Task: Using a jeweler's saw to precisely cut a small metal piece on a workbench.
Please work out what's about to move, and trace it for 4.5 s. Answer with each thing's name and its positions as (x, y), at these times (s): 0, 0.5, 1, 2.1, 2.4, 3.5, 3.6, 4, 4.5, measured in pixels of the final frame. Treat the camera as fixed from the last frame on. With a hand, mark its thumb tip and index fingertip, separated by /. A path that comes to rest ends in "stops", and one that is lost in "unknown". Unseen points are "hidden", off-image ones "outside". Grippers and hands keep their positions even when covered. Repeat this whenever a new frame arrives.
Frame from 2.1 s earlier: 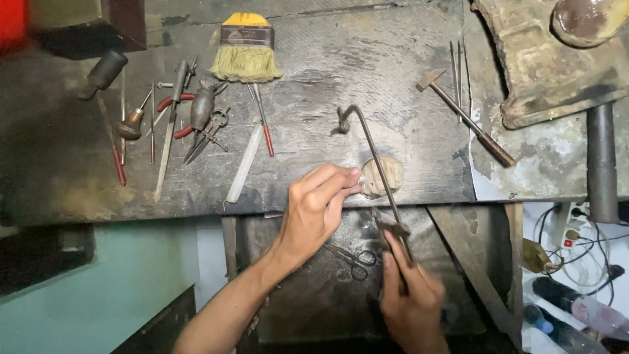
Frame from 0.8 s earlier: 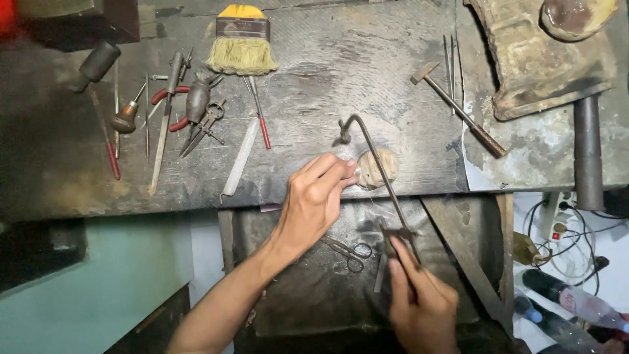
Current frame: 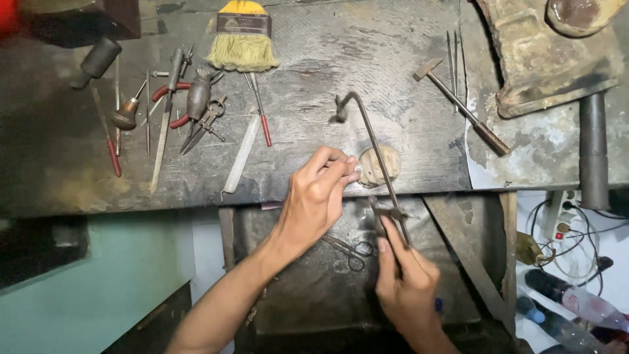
jeweler's saw: (382, 165) (385, 176) (394, 192) (392, 198) (387, 199) (393, 173) (393, 171) (385, 167) (387, 190)
left hand: (348, 170)/(347, 177) (344, 171)/(344, 181) (345, 170)/(346, 179) (347, 171)/(347, 179) (346, 170)/(345, 179) (354, 174)/(357, 164) (354, 174)/(355, 160) (355, 174)/(355, 166) (350, 174)/(353, 171)
right hand: (382, 243)/(386, 220) (380, 253)/(385, 230) (392, 266)/(394, 247) (383, 267)/(388, 248) (378, 264)/(384, 247) (386, 251)/(393, 230) (384, 247)/(391, 226) (376, 242)/(383, 222) (378, 259)/(384, 243)

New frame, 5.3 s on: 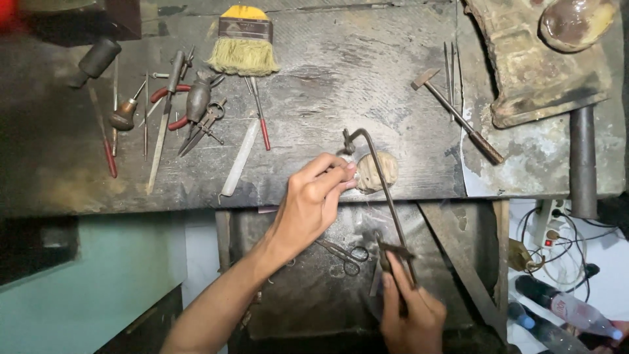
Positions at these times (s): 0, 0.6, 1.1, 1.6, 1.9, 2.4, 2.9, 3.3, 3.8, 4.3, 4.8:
jeweler's saw: (389, 200) (380, 187) (388, 197) (375, 163) (382, 182) (377, 164) (383, 196) (383, 175) (379, 171) (376, 170) (387, 201)
right hand: (386, 277)/(391, 256) (373, 263)/(380, 241) (385, 272)/(389, 249) (373, 240)/(378, 216) (381, 262)/(386, 236) (371, 241)/(376, 217) (378, 269)/(382, 248) (380, 251)/(385, 229) (378, 246)/(382, 224) (375, 246)/(379, 224) (386, 276)/(389, 256)

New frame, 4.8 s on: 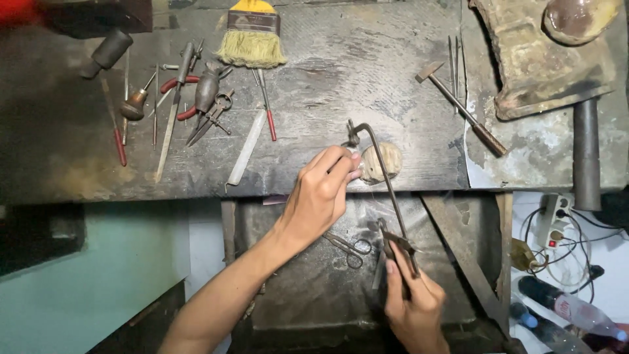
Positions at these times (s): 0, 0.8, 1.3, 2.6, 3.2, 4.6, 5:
jeweler's saw: (391, 191) (393, 189) (386, 165) (390, 180) (386, 161) (395, 183) (395, 177)
right hand: (390, 265)/(393, 245) (392, 262)/(395, 242) (383, 238)/(387, 218) (383, 253)/(387, 232) (383, 236)/(388, 214) (391, 257)/(395, 235) (391, 252)/(395, 230)

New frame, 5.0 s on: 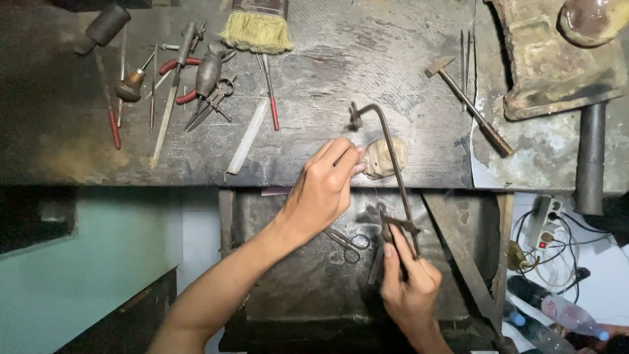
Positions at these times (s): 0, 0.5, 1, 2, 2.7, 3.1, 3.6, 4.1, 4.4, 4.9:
jeweler's saw: (397, 173) (391, 159) (397, 178) (395, 166) (418, 167) (395, 161) (387, 159) (380, 157) (373, 163) (372, 156)
left hand: (354, 159)/(357, 166) (356, 159)/(356, 168) (356, 160)/(359, 163) (356, 160)/(353, 174) (358, 160)/(363, 144) (359, 156)/(357, 153) (360, 156)/(357, 148) (355, 154)/(355, 153) stops
right hand: (389, 249)/(395, 227) (384, 239)/(390, 217) (388, 255)/(394, 234) (385, 247)/(391, 223) (396, 250)/(412, 231) (387, 240)/(399, 221) (386, 235)/(395, 217) (381, 232)/(388, 215) (387, 235)/(382, 223) (382, 230)/(382, 212)

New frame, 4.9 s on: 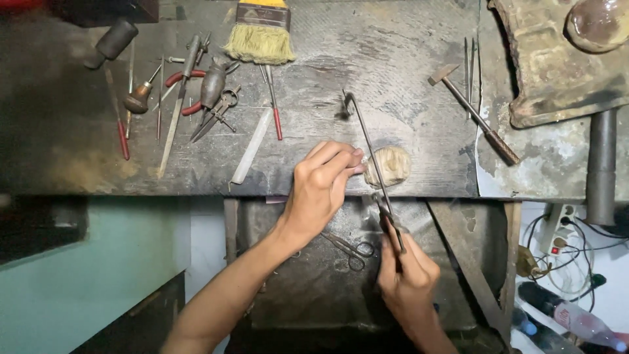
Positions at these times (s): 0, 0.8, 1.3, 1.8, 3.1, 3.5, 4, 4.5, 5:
jeweler's saw: (375, 165) (385, 184) (387, 175) (380, 163) (385, 172) (383, 159) (387, 181) (385, 170) (386, 184)
right hand: (386, 240)/(385, 222) (392, 263)/(395, 242) (389, 250)/(395, 231) (386, 240)/(388, 219) (390, 244)/(394, 223) (388, 235)/(392, 216) (397, 264)/(398, 240) (392, 246)/(397, 224) (393, 260)/(394, 235)

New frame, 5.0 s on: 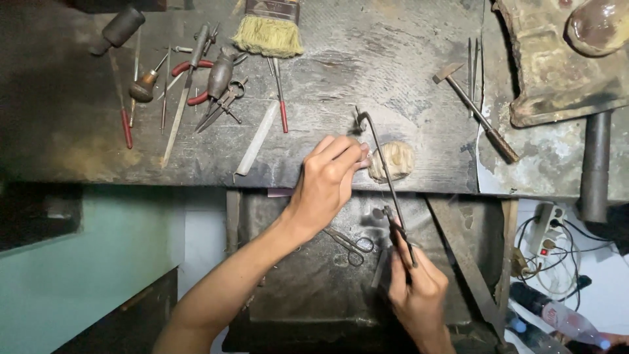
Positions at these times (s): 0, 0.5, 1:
jeweler's saw: (389, 179) (383, 162) (390, 176)
right hand: (395, 254)/(396, 229) (395, 238)/(396, 215) (403, 256)/(405, 231)

